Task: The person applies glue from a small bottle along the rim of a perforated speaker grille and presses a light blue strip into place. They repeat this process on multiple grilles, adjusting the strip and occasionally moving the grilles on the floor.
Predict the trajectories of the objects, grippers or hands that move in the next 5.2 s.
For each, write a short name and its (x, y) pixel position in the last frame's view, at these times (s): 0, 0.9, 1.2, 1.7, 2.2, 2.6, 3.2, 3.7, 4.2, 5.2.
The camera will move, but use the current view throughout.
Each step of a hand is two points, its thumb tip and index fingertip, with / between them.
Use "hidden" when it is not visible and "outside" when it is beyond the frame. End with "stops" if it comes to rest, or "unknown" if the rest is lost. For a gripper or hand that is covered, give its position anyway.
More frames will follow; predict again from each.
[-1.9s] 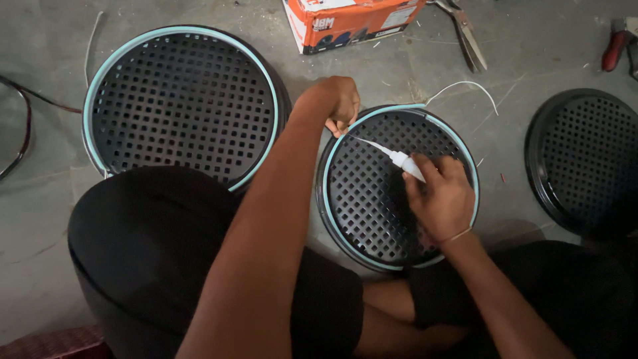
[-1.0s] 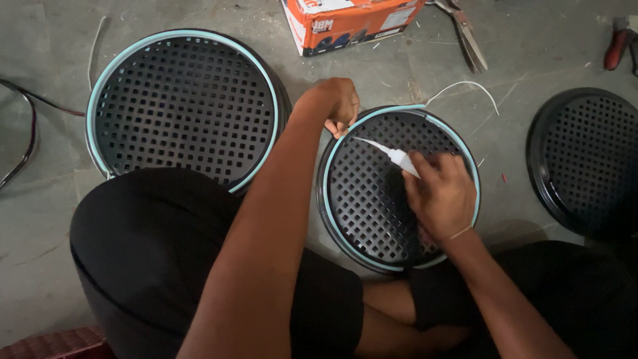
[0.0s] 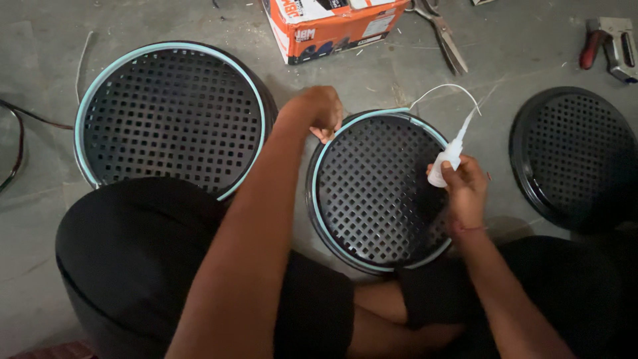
small white glue bottle: (446, 165) (445, 164) (444, 163) (442, 164) (409, 169) (405, 161) (406, 159) (408, 160) (418, 160) (444, 162)
left hand: (321, 135)/(330, 131) (347, 101)/(347, 99) (343, 119)/(348, 120) (345, 120)/(351, 117) (342, 117)/(351, 117) (345, 120)/(352, 117) (344, 120)/(352, 118) stops
right hand: (444, 164)/(447, 156) (444, 162)/(443, 155) (443, 162)/(443, 155) (438, 164)/(443, 155) (406, 179)/(415, 161) (402, 172)/(409, 154) (403, 170)/(411, 150) (405, 171)/(412, 151) (413, 169)/(423, 152) (439, 165)/(445, 160)

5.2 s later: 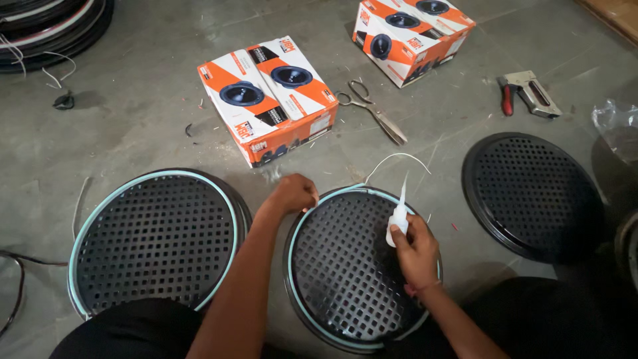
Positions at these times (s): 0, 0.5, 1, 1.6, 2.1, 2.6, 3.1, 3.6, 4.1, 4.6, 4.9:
left hand: (310, 202)/(313, 201) (312, 203)/(315, 200) (309, 200)/(314, 200) (313, 201)/(318, 199) (312, 198)/(317, 196) (317, 200)/(320, 195) (317, 201)/(322, 194) stops

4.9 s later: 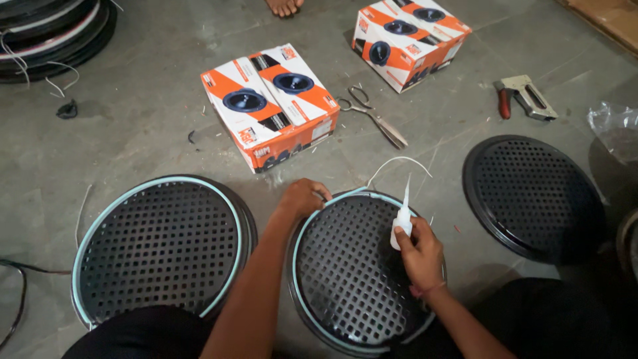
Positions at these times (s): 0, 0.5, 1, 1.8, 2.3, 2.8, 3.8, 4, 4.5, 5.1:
small white glue bottle: (402, 225) (400, 224) (397, 225) (384, 234) (375, 231) (372, 230) (375, 231) (378, 231) (392, 230) (396, 230)
right hand: (398, 228)/(404, 223) (396, 226)/(402, 221) (394, 228)/(400, 223) (379, 239)/(386, 227) (372, 240)/(378, 224) (370, 237)/(375, 221) (372, 240)/(378, 221) (375, 238)/(381, 222) (389, 238)/(397, 227) (391, 237)/(399, 227)

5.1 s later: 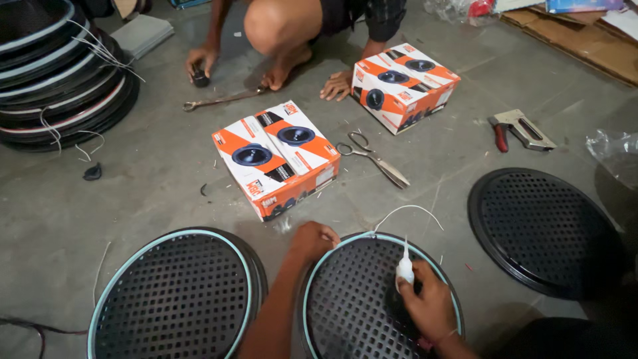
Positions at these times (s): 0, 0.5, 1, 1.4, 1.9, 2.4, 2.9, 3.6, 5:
left hand: (333, 246)/(336, 242) (332, 240)/(334, 242) (333, 245)/(335, 238) (336, 248)/(333, 239) (334, 247)/(333, 239) (334, 247)/(339, 241) (332, 247)/(338, 242) (346, 240)/(348, 237) (335, 244)/(349, 235)
right hand: (400, 279)/(408, 268) (399, 279)/(407, 265) (395, 279)/(401, 266) (394, 279)/(401, 266) (393, 279)/(400, 265) (391, 279)/(396, 267) (390, 279)/(394, 267) (398, 273)/(402, 261) (392, 282)/(395, 262)

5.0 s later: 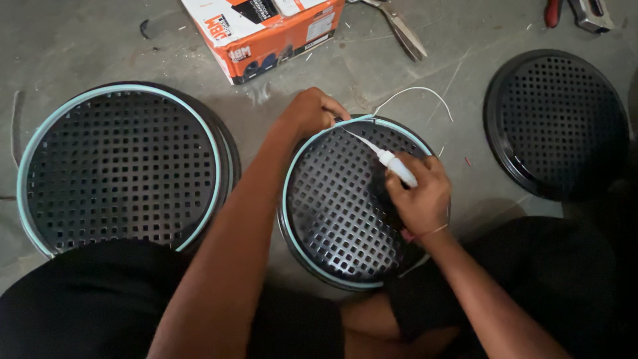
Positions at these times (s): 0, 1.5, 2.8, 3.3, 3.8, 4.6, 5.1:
small white glue bottle: (397, 167) (393, 168) (388, 172) (397, 169) (441, 161) (431, 162) (420, 150)
left hand: (327, 124)/(346, 115) (330, 126)/(346, 117) (330, 126)/(347, 117) (327, 125)/(345, 118) (322, 109)/(326, 108) (332, 92)/(309, 120) (321, 107)/(308, 138)
right hand: (390, 174)/(399, 153) (387, 175)/(396, 154) (384, 179)/(392, 158) (391, 176)/(400, 156) (441, 162)/(438, 158) (435, 160)/(427, 157) (422, 152)/(416, 141)

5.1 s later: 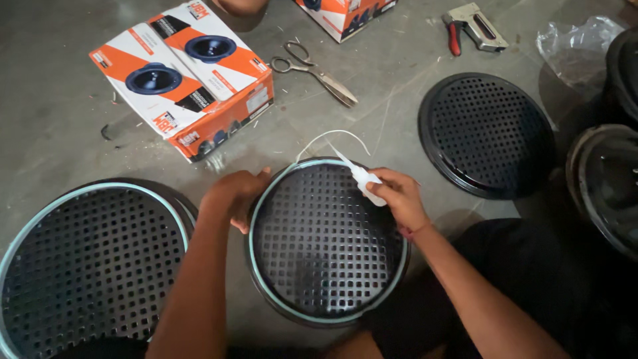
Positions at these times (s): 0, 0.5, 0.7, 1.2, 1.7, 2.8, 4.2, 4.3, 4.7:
small white glue bottle: (368, 184) (364, 184) (372, 192) (377, 200) (378, 190) (370, 186) (337, 218) (336, 218) (328, 221)
light blue strip with white wire: (263, 196) (258, 211) (260, 209) (259, 207) (259, 207) (259, 209) (257, 221) stops
left hand: (269, 169)/(267, 198) (271, 166)/(257, 195) (278, 169)/(257, 203) (281, 172)/(253, 201) (278, 172)/(282, 211) (268, 176)/(268, 170) (254, 193)/(263, 193) (255, 193)/(264, 192) (260, 195)/(267, 190)
right hand: (369, 186)/(363, 177) (363, 185)/(357, 177) (373, 194)/(367, 186) (378, 202)/(373, 194) (378, 191)/(371, 183) (370, 188)/(366, 179) (335, 226)/(335, 209) (332, 226)/(333, 209) (324, 228)/(325, 210)

